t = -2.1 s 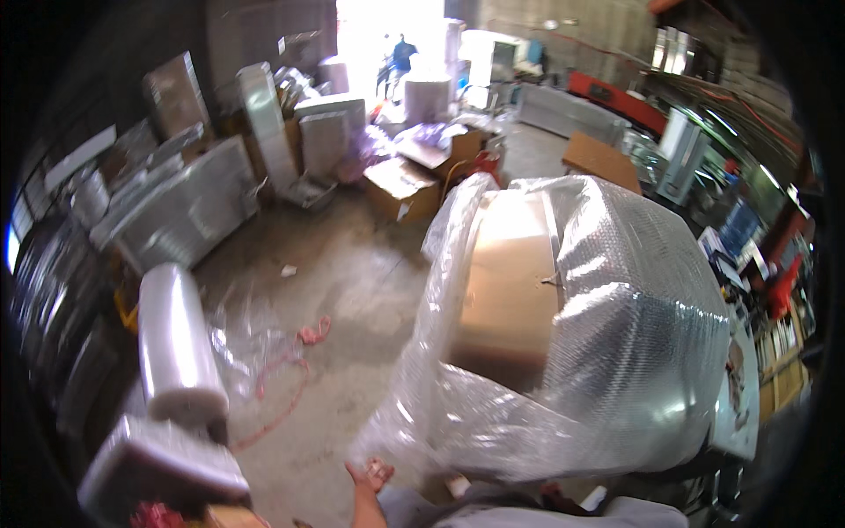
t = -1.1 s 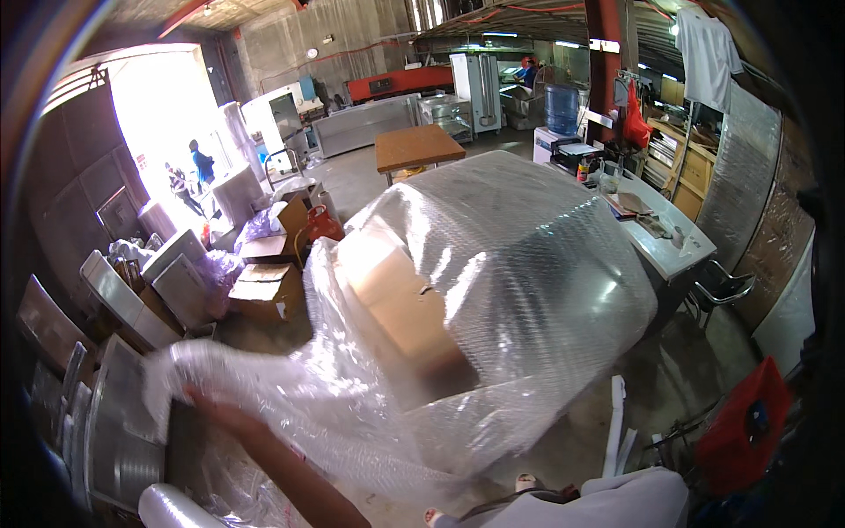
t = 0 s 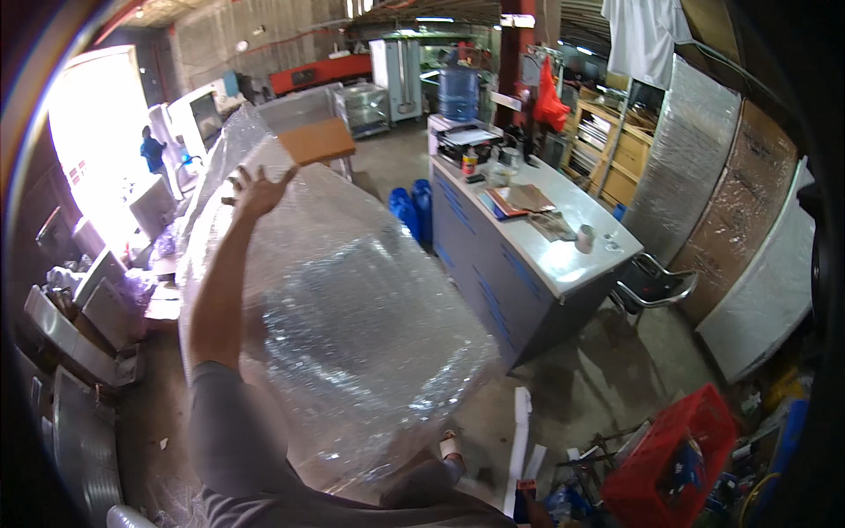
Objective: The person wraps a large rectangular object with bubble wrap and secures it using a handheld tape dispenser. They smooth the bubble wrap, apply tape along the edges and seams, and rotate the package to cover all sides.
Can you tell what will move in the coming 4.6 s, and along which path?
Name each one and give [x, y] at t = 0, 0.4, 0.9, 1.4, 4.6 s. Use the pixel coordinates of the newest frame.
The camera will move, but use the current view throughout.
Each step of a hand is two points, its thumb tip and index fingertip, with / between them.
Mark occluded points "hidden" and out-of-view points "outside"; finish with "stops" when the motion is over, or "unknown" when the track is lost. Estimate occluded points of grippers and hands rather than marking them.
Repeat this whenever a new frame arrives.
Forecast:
large bubble wrap sheet: [337, 310] [303, 337] [297, 345] [299, 320] [270, 327]
blue and orange tape dispenser: hidden [558, 430] [556, 272] hidden hidden
left hand: [299, 171]/[260, 170] [319, 217]/[275, 208] [337, 222]/[286, 216] [336, 233]/[289, 225] unknown

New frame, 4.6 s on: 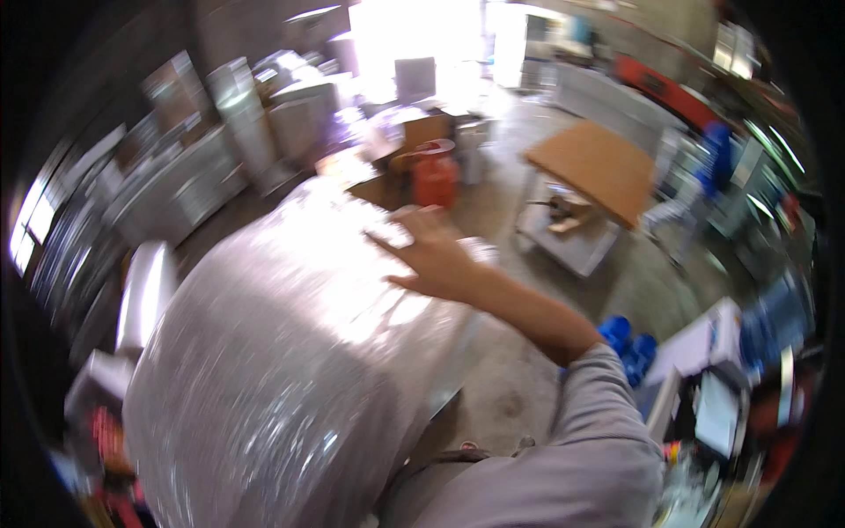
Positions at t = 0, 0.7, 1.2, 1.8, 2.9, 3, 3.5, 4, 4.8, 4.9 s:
large bubble wrap sheet: [297, 350] [264, 387] [253, 385] [248, 409] [245, 426] [240, 427] [251, 413] [256, 414] [388, 426] [391, 443]
right hand: [392, 282]/[366, 239] [377, 312]/[346, 301] [387, 326]/[354, 313] [239, 388]/[217, 336] [290, 409]/[255, 358] [300, 413]/[263, 366] [323, 424]/[283, 375] [336, 432]/[304, 387] outside outside

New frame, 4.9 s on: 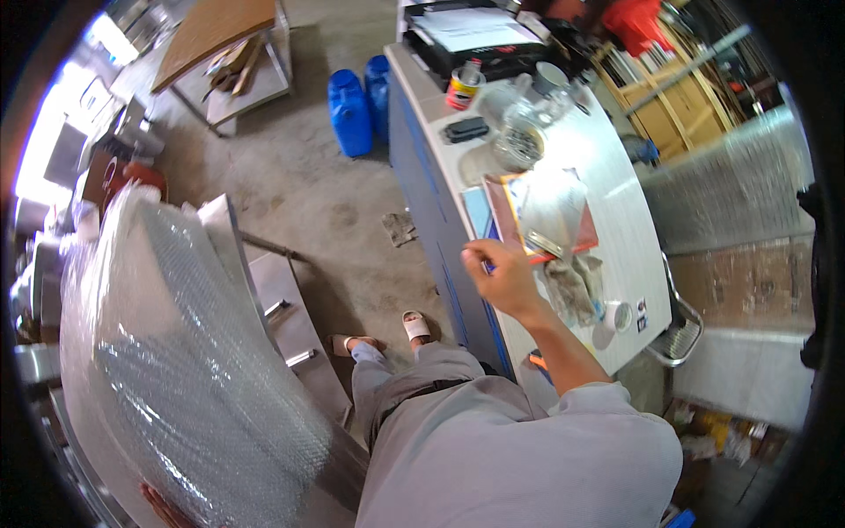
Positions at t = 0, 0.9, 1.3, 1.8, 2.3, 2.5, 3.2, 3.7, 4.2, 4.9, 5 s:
large bubble wrap sheet: [185, 376] [154, 422] [164, 522] outside outside outside [160, 496] [165, 471] [162, 472] [170, 475] [173, 478]
blue and orange tape dispenser: [539, 362] [542, 388] [182, 312] [107, 457] [114, 438] [127, 410] [149, 447] [154, 438] [159, 457] [187, 446] [189, 439]
left hand: outside/[150, 490] [237, 515]/[158, 479] [227, 498]/[157, 469] [220, 478]/[151, 454] [235, 501]/[181, 474] [237, 504]/[153, 486] [181, 476]/[133, 468] [157, 471]/[129, 454] [161, 474]/[142, 459] [181, 478]/[148, 464] [200, 472]/[144, 467]
right hand: [466, 258]/[469, 251] [548, 376]/[551, 351] [207, 326]/[218, 268] [114, 490]/[119, 482] [115, 463]/[130, 463] [125, 435]/[144, 420] [137, 458]/[178, 407] [151, 437]/[194, 392] [162, 454]/[205, 407] [180, 442]/[223, 408] [173, 436]/[222, 405]

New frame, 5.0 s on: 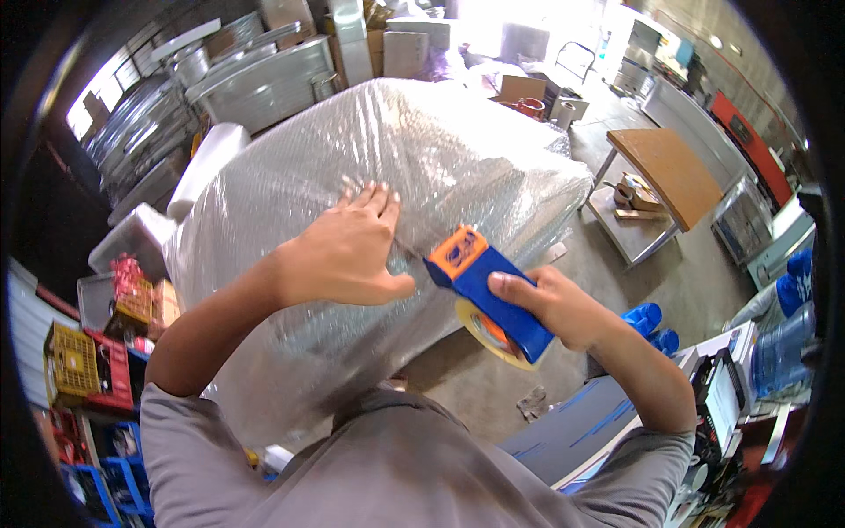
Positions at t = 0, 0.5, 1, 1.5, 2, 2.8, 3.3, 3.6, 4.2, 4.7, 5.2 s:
large bubble wrap sheet: [363, 224] [367, 268] [382, 245] [389, 239] [380, 241] [369, 252] [369, 252] [369, 252] [316, 258] stops
blue and orange tape dispenser: [488, 294] [493, 291] [481, 356] [446, 334] [451, 366] [464, 413] [418, 401] [359, 387] [367, 359] [361, 356] [355, 362]
left hand: [395, 271]/[388, 196] [406, 250]/[385, 203] [413, 243]/[385, 222] [420, 255]/[429, 208] [432, 331]/[448, 298] [469, 386]/[457, 353] [380, 360]/[389, 351] [252, 196]/[259, 219] [273, 192]/[260, 148] [281, 306]/[277, 250] [254, 318]/[260, 308]
right hand: [492, 278]/[495, 318] [489, 266]/[484, 299] [484, 351]/[476, 358] [447, 327]/[448, 342] [448, 359]/[456, 372] [460, 410]/[467, 422] [409, 434]/[427, 396] [346, 417]/[368, 378] [345, 348]/[386, 375] [345, 352]/[388, 379] [342, 362]/[378, 382]

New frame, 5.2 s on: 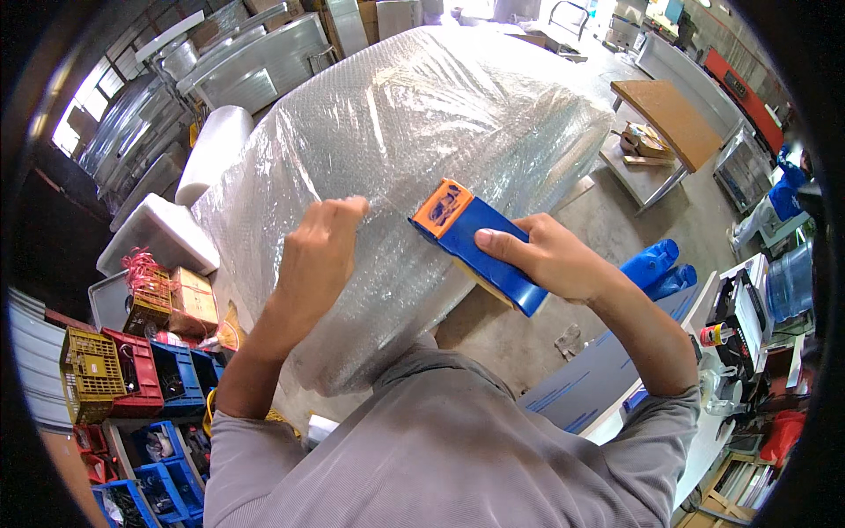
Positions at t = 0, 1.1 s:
large bubble wrap sheet: [389, 178] [385, 205]
blue and orange tape dispenser: [478, 247] [508, 301]
left hand: [346, 229]/[356, 216] [407, 221]/[375, 228]
right hand: [476, 239]/[493, 272] [522, 296]/[506, 316]

